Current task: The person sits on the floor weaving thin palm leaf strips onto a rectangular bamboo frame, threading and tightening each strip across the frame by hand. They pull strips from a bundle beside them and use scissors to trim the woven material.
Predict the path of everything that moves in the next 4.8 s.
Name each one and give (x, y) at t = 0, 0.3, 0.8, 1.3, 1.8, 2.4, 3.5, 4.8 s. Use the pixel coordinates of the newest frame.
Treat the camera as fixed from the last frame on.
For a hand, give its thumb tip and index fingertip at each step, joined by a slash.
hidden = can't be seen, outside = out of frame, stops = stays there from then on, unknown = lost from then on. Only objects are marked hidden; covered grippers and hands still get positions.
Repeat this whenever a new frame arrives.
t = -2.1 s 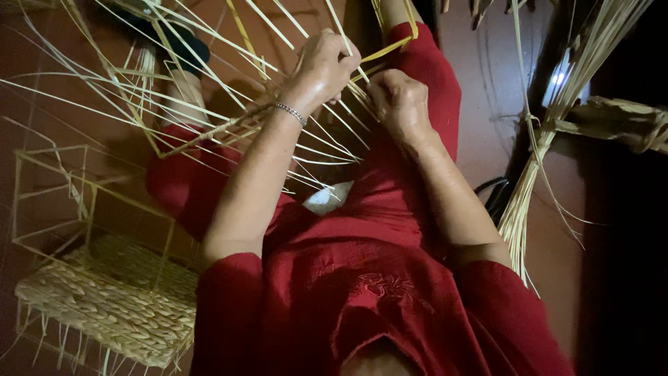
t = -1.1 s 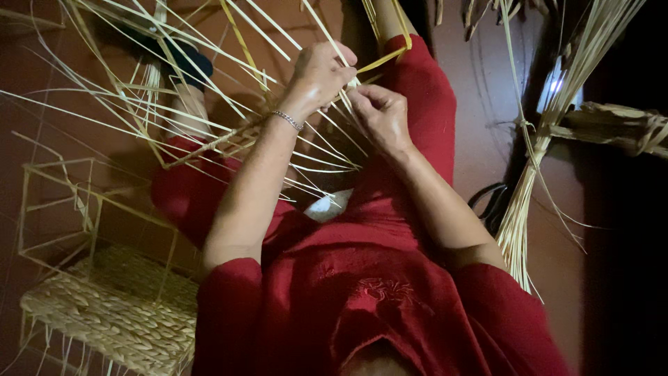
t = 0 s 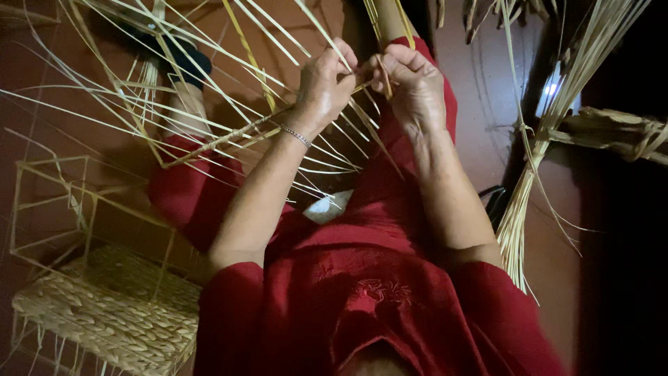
long pale palm strip: (516, 75) (516, 75) (516, 75) (516, 75) (516, 75) (515, 66) (337, 79) (257, 96)
tan leaf binding strip: (384, 77) (363, 74) (374, 83) (371, 81) (372, 90) (375, 91) (366, 91) (366, 91)
left hand: (353, 74)/(353, 59) (358, 73)/(357, 64) (359, 74)/(361, 67) (363, 65)/(367, 64) (361, 71)/(364, 67) (358, 70)/(349, 45) (269, 52)/(275, 43) (310, 117)/(322, 112)
right hand: (391, 58)/(389, 51) (390, 45)/(381, 34) (383, 85)/(385, 86) (415, 53)/(386, 62) (374, 94)/(377, 93) (510, 98)/(514, 97) (465, 109)/(466, 110) (371, 139)/(366, 138)

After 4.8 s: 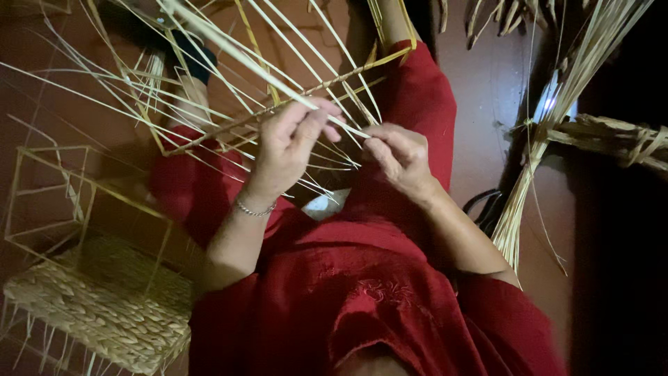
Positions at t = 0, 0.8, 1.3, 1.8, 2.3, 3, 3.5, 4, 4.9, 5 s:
long pale palm strip: (266, 78) outside (354, 17) (358, 32) (355, 27) (351, 36) (364, 39) (354, 34) (359, 21) (365, 22)
tan leaf binding strip: (371, 85) (376, 76) (377, 78) (381, 76) (382, 59) (365, 89) (371, 90) (374, 84) (380, 69) (380, 66)
left hand: (315, 109)/(327, 105) (321, 15)/(324, 4) (362, 48)/(361, 38) (362, 49)/(359, 49) (365, 63)/(363, 55) (365, 64)/(369, 58) (364, 70)/(366, 76) (363, 71)/(369, 59) (366, 71)/(376, 56) (366, 79)/(376, 57)
right hand: (374, 138)/(369, 136) (375, 82)/(377, 74) (384, 90)/(387, 87) (395, 78)/(396, 84) (396, 57)/(392, 65) (375, 93)/(376, 86) (382, 93)/(385, 90) (366, 95)/(373, 92) (386, 82)/(388, 66) (387, 76)/(390, 64)

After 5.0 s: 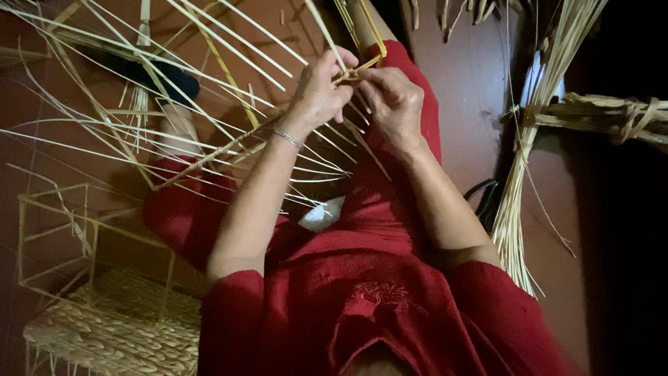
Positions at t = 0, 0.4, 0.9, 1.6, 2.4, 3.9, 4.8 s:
rectangular bamboo frame with strips: (214, 86) (213, 87) (235, 75) (235, 70) (267, 104) (258, 109) (199, 117)
long pale palm strip: (328, 38) (328, 32) (300, 24) (295, 24) (344, 57) hidden (251, 67)
tan leaf binding strip: (352, 74) hidden hidden (352, 87) hidden hidden (289, 115)
left hand: (343, 86)/(350, 64) (344, 82)/(347, 63) (345, 88)/(349, 78) (348, 89)/(349, 87) (163, 172)/(160, 159) (114, 234)/(112, 226) (288, 116)/(277, 108)
right hand: (362, 82)/(363, 70) (357, 64)/(363, 63) (358, 72)/(364, 63) (353, 85)/(351, 83) (375, 59)/(377, 59) (372, 58)/(371, 64) (297, 113)/(296, 114)

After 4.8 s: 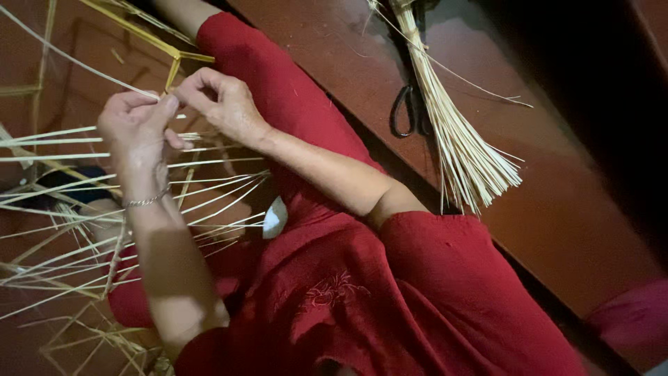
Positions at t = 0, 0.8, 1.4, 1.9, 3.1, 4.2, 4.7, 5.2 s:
rectangular bamboo frame with strips: (83, 151) (88, 158) (87, 169) (102, 162) (105, 151) stops
black-handled scissors: (409, 94) (409, 94) (414, 77) (422, 79) (233, 150) (236, 146) (290, 134) (265, 149)
long pale palm strip: (94, 71) (105, 86) (164, 76) (197, 60) (188, 43) stops
tan leaf binding strip: (170, 95) (185, 89) (192, 75) hidden hidden hidden hidden hidden
left hand: (171, 97)/(158, 96) (174, 94)/(177, 92) (185, 78)/(186, 80) (196, 56)/(196, 61) (198, 50)/(200, 50) stops
right hand: (170, 86)/(173, 88) (397, 70)/(396, 56) (418, 90)/(438, 66) (433, 93)/(442, 77) (296, 117)/(273, 145) (300, 126)/(285, 150) (334, 151)/(325, 135) (311, 166)/(302, 131)

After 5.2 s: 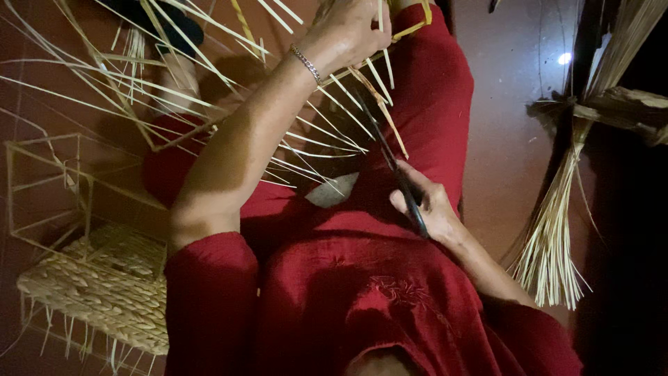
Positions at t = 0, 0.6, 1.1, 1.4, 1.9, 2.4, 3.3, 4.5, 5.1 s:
black-handled scissors: (395, 167) (394, 159) (388, 155) (382, 161) (401, 146) (396, 129) (390, 126) (387, 119) (393, 129)
right hand: (393, 197)/(400, 160) (385, 193)/(402, 153) (384, 185)/(392, 153) (381, 196)/(389, 159) (399, 182)/(414, 142) (391, 165)/(413, 111) (388, 157)/(406, 111) (379, 150)/(404, 107) (398, 154)/(405, 120)

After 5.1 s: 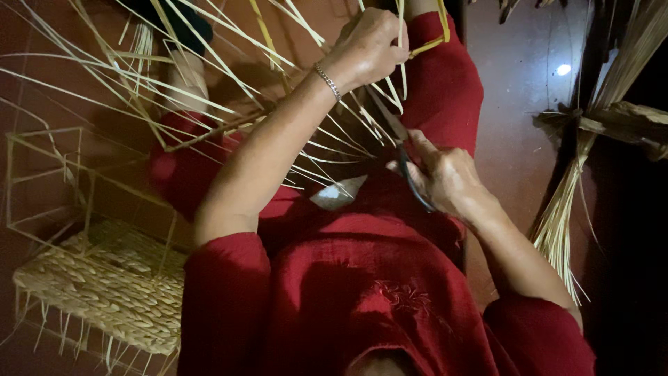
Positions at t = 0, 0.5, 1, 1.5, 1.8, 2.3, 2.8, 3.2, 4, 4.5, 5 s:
rectangular bamboo frame with strips: (250, 52) (251, 51) (247, 49) (248, 50) (245, 52) (247, 57) (250, 58) (241, 44) (240, 49) (233, 43) (234, 39)
black-handled scissors: (401, 138) (406, 134) (386, 121) (425, 160) (514, 144) (513, 130) (508, 134) stops
long pale palm strip: (401, 33) (402, 33) (396, 33) (395, 34) (394, 39) (394, 40) (397, 39) (377, 18) (383, 21) (378, 16) (366, 13)
short tan leaf strip: (376, 122) (376, 122) hidden hidden hidden hidden hidden hidden hidden hidden (391, 138)
left hand: (401, 50)/(401, 53) (405, 49)/(404, 48) (399, 51)/(398, 50) (397, 49)/(395, 48) (398, 42)/(395, 40) (394, 56)/(395, 56) (405, 50)/(402, 54) (390, 54)/(391, 62) (394, 51)/(395, 60) (387, 50)/(387, 59) (385, 50)/(378, 52)
right hand: (404, 162)/(412, 128) (401, 164)/(420, 125) (378, 154)/(406, 105) (422, 188)/(441, 149) (494, 164)/(522, 144) (500, 141)/(515, 127) (364, 46)/(353, 48) (364, 5)/(344, 8) (373, 0)/(351, 9) (363, 125)/(362, 114) (393, 111)/(390, 112)

